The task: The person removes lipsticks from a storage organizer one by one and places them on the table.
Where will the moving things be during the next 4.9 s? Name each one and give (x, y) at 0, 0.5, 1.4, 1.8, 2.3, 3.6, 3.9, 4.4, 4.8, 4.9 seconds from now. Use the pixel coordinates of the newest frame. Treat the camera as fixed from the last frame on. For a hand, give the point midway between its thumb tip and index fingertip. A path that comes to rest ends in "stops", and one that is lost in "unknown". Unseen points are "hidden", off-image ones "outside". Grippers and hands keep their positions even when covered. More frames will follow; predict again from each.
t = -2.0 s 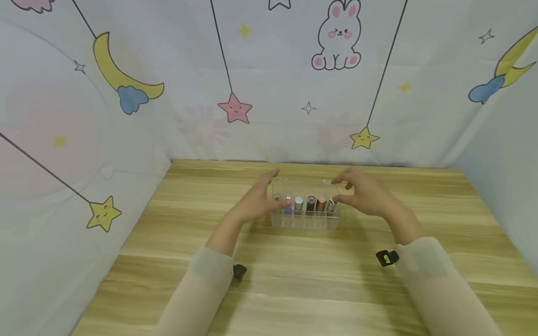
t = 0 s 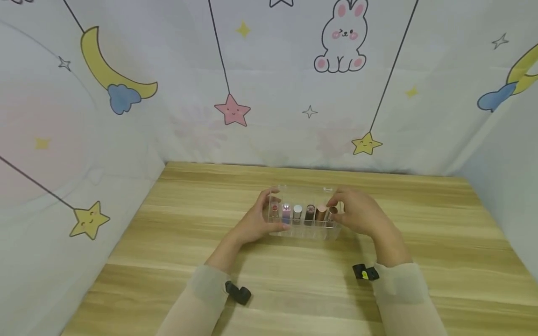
silver-capped lipstick: (332, 214) (332, 213) (332, 212) (332, 211) (332, 211) (333, 206) (334, 205) (336, 200) stops
right hand: (324, 214) (323, 212) (325, 207) (324, 206) (325, 205) (327, 199) (329, 197) (332, 193) stops

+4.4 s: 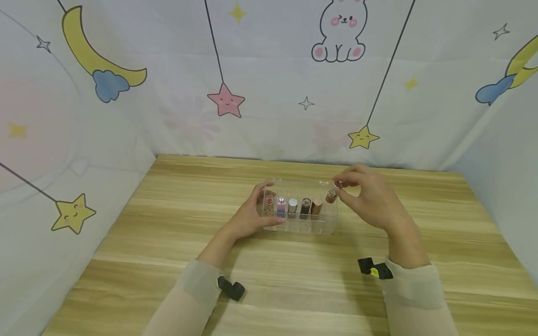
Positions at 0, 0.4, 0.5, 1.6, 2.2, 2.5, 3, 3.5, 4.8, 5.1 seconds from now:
silver-capped lipstick: (333, 194) (335, 193) (335, 192) (346, 189) (346, 191) (346, 193) (345, 196) (344, 198) stops
right hand: (328, 187) (330, 185) (331, 185) (341, 181) (341, 183) (341, 185) (340, 188) (338, 189) (335, 195) (335, 195)

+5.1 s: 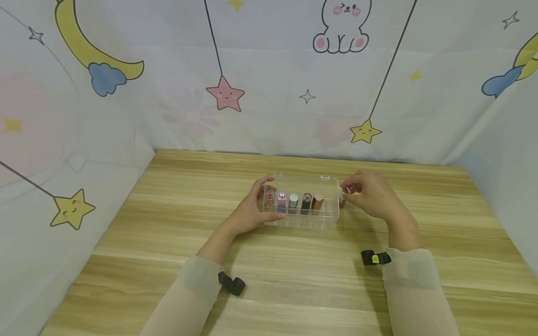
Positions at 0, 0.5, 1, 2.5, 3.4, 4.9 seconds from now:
right hand: (336, 191) (335, 191) (334, 191) (335, 187) (324, 192) (310, 198)

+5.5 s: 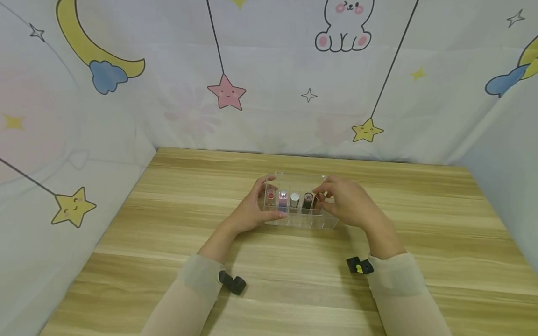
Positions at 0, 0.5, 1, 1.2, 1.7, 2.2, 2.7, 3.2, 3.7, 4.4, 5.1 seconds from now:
copper-brown lipstick: (319, 201) (319, 200) (319, 200) (319, 200) (320, 200) (321, 198) (322, 195) (324, 193) (326, 191) (330, 189) (338, 185)
right hand: (311, 198) (311, 198) (311, 198) (312, 197) (313, 196) (314, 194) (317, 190) (321, 187) (324, 184) (329, 181) (337, 178)

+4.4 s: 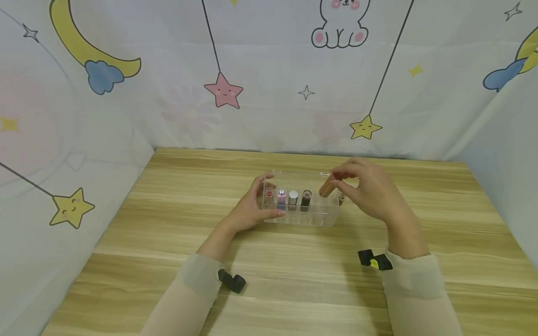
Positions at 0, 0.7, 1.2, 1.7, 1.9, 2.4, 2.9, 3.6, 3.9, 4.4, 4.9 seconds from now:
copper-brown lipstick: (328, 187) (336, 183) (341, 181) (345, 180) (347, 179) (351, 179) (356, 179) (360, 181) (360, 182) (359, 186) (357, 189)
right hand: (327, 179) (335, 175) (339, 173) (343, 172) (345, 172) (349, 171) (353, 171) (357, 172) (357, 174) (354, 177) (352, 180)

